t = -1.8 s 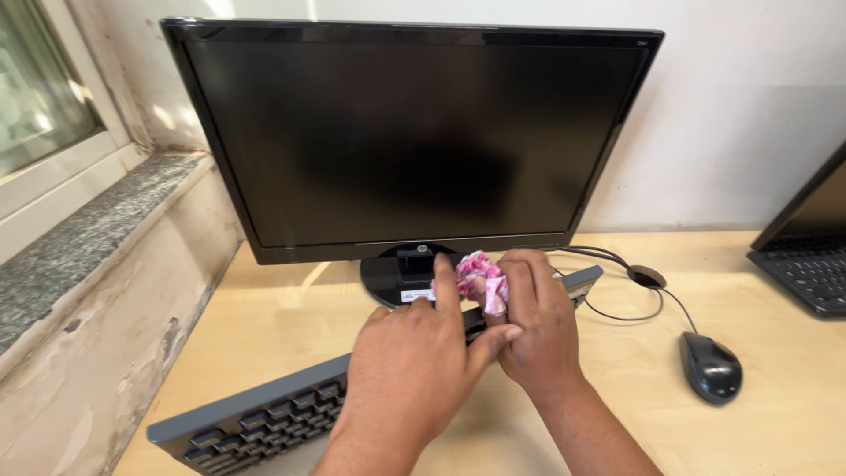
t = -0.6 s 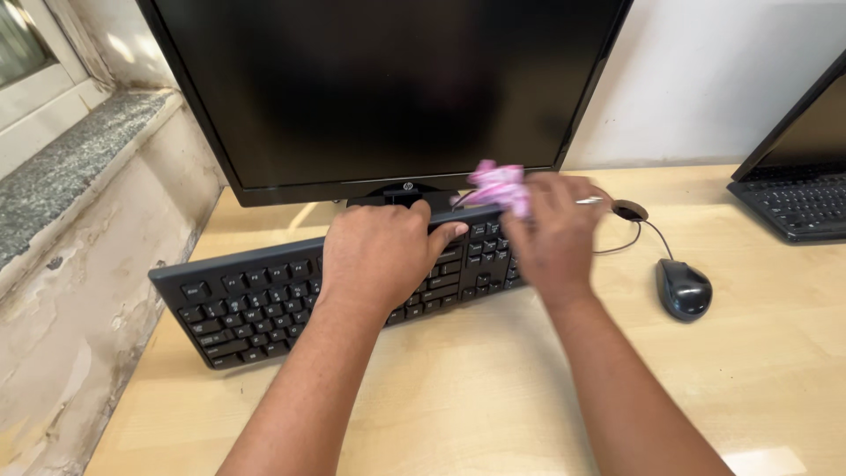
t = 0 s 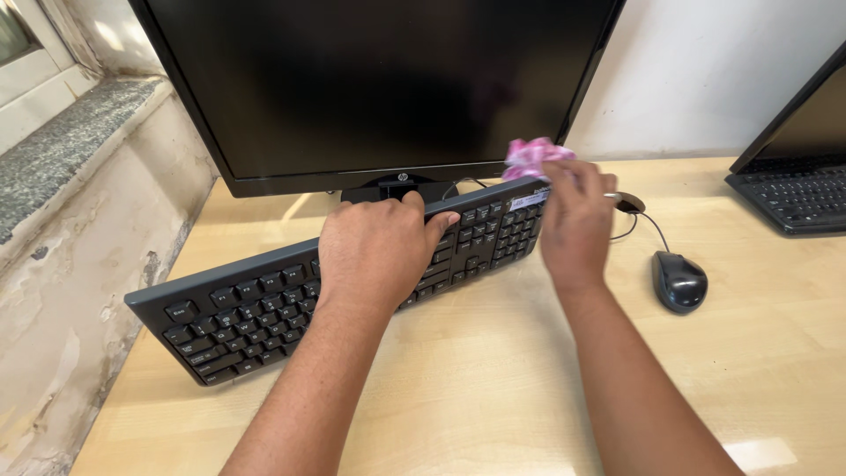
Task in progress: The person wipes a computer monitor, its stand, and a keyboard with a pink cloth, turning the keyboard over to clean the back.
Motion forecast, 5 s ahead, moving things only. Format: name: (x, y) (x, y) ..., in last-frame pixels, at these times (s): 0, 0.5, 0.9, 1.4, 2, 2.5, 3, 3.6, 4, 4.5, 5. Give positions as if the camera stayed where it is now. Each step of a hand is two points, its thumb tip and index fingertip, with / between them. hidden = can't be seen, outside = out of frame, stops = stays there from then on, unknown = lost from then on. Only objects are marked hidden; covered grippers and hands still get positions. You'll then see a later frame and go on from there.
black wired keyboard: (364, 282) (367, 280) (388, 323) (391, 330) (399, 335) (392, 322) (394, 314) (391, 309) (389, 307) (391, 312) (395, 313)
pink patterned cloth: (534, 159) (551, 264) (530, 233) (554, 188) (474, 268) (474, 279) (412, 279) (516, 246) (408, 252) (536, 248) (382, 281)
left hand: (453, 219)/(404, 242) (453, 225)/(405, 245) (471, 338)/(430, 301) (465, 381)/(416, 309) (352, 425)/(299, 307) (364, 416)/(303, 297) (369, 409)/(302, 299) (366, 407)/(303, 300) (362, 406)/(297, 299) (362, 406)/(298, 296) (356, 413)/(297, 301)
right hand: (552, 188)/(543, 168) (543, 248)/(532, 255) (552, 238)/(543, 240) (598, 181)/(585, 180) (488, 266)/(471, 254) (495, 303)/(474, 286) (434, 293)/(408, 274) (538, 262)/(535, 263) (435, 272)/(405, 256) (533, 274)/(539, 273) (407, 314)/(392, 285)

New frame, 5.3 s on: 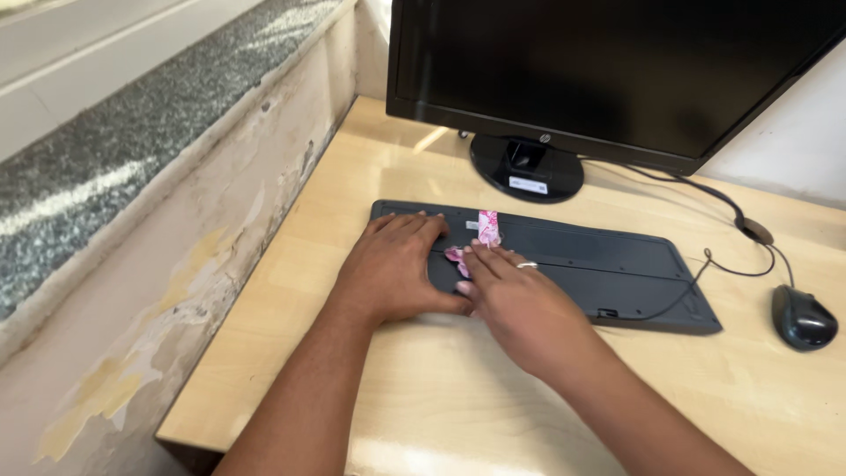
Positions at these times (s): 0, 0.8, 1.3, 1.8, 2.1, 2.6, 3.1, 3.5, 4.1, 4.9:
pink patterned cloth: (476, 245) (479, 223) (630, 241) (662, 275) (538, 259) (470, 234) (508, 246) (524, 245) (533, 247) (387, 238)
left hand: (471, 313)/(436, 226) (482, 307)/(445, 231) (480, 342)/(437, 222) (479, 343)/(434, 226) (483, 335)/(439, 221) (442, 243)/(441, 218) (505, 281)/(509, 263) (532, 287)/(521, 259) (525, 267)/(530, 259) (391, 281)/(379, 256)
right hand: (470, 290)/(470, 252) (498, 255)/(476, 233) (654, 255)/(633, 240) (655, 305)/(649, 292) (554, 288)/(543, 264) (551, 270)/(549, 253) (560, 265)/(554, 260) (564, 265)/(554, 260) (564, 264)/(554, 259) (550, 266)/(555, 268)

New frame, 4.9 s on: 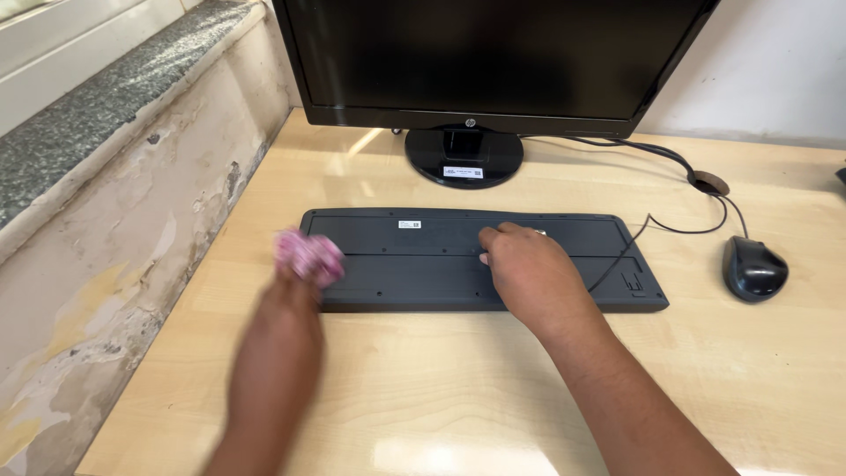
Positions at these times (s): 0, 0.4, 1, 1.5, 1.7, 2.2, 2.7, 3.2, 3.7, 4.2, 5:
pink patterned cloth: (309, 255) (307, 250) (305, 198) (304, 263) (326, 223) (329, 201) (343, 226) (298, 205) (330, 212) (304, 247) (320, 213)
left hand: (317, 299)/(306, 274) (373, 285)/(318, 253) (328, 204)/(310, 195) (356, 310)/(309, 262) (373, 255)/(333, 217) (357, 230)/(328, 199) (389, 270)/(356, 218) (336, 231)/(305, 222) (378, 236)/(334, 209) (339, 285)/(299, 245) (353, 236)/(319, 209)

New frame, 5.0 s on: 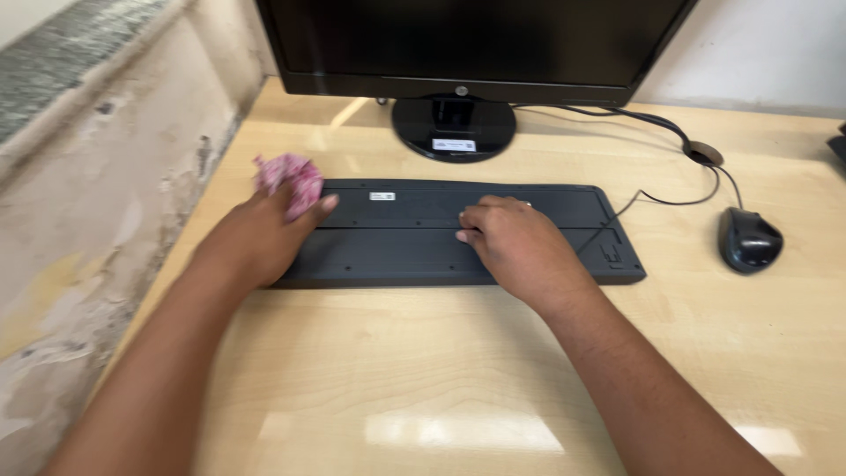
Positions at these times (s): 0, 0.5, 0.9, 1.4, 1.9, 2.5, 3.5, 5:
black wired keyboard: (442, 234) (435, 235) (425, 234) (438, 233) (419, 222) (419, 221) (427, 223) (439, 232)
pink patterned cloth: (290, 181) (375, 231) (462, 233) (463, 224) (422, 191) (362, 196) (486, 181) (474, 224)
left hand: (326, 206)/(290, 177) (391, 256)/(384, 248) (472, 224)/(439, 174) (337, 203)/(302, 176) (345, 201)/(299, 172) (302, 159)/(296, 166) (298, 155)/(293, 173) (283, 144)/(281, 167)
right hand: (459, 235)/(464, 229) (446, 233)/(458, 216) (462, 242)/(448, 199) (452, 238)/(445, 202) (426, 209)/(412, 185) (354, 229)/(358, 189) (475, 181)/(483, 173) (469, 261)/(460, 230)

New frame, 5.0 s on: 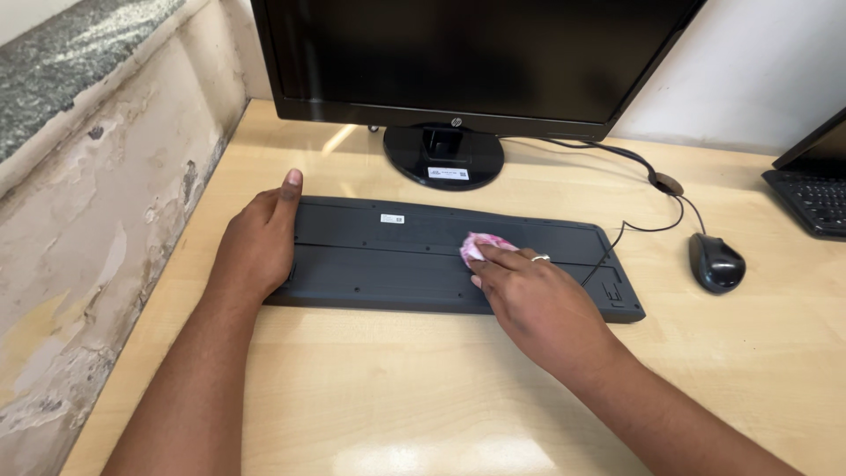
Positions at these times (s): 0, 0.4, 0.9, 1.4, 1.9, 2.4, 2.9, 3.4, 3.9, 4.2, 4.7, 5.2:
black wired keyboard: (447, 258) (439, 255) (448, 265) (413, 267) (449, 266) (464, 234) (465, 222) (458, 274) (465, 272) (462, 260) stops
pink patterned cloth: (485, 250) (484, 208) (619, 195) (591, 215) (647, 270) (637, 277) (649, 261) (623, 287) (626, 278) (622, 269) (620, 272) (606, 268)
left hand: (294, 174)/(283, 196) (301, 179)/(288, 196) (305, 197)/(280, 195) (260, 220)/(249, 213) (253, 265)/(262, 215) (283, 240)/(286, 205) (293, 184)/(289, 213) (326, 223)/(278, 266) (322, 215)/(280, 254) (319, 204)/(277, 236) (309, 201)/(265, 230) (299, 188)/(270, 226)
right hand: (482, 286)/(470, 256) (469, 223)/(489, 228) (637, 208)/(619, 178) (595, 227)/(585, 211) (638, 303)/(619, 239) (646, 265)/(629, 231) (662, 217)/(643, 239) (615, 231)/(621, 276) (623, 229)/(625, 244) (627, 225)/(631, 227) (631, 228)/(630, 235) (661, 206)/(641, 206)

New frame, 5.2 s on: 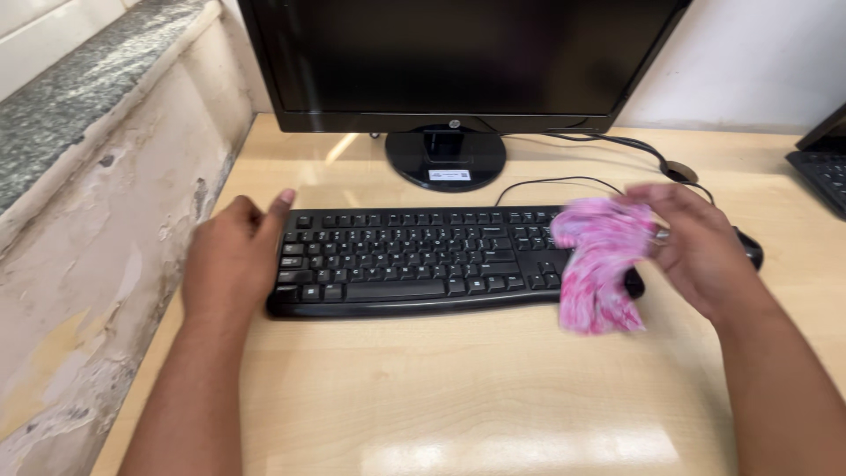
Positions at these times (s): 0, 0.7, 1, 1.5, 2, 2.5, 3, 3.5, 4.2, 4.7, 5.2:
pink patterned cloth: (601, 262) (515, 263) (499, 279) (548, 253) (606, 260) (506, 274) (488, 257) (505, 246) (577, 219) (502, 226) (467, 240)
left hand: (288, 197)/(264, 234) (318, 212)/(281, 222) (326, 218)/(285, 218) (323, 217)/(284, 218) (316, 220)/(285, 226) (319, 221)/(289, 232) (330, 218)/(301, 226) (334, 218)/(305, 229) (338, 220)/(297, 205) (346, 224)/(304, 197) (345, 221)/(307, 199)
right hand: (655, 196)/(637, 196) (508, 261)/(510, 215) (475, 289)/(477, 236) (561, 225)/(556, 213) (635, 211)/(620, 198) (565, 235)/(577, 195) (455, 317)/(463, 255) (517, 209)/(517, 179) (553, 218)/(563, 191) (504, 236)/(486, 215) (466, 243)/(451, 212)

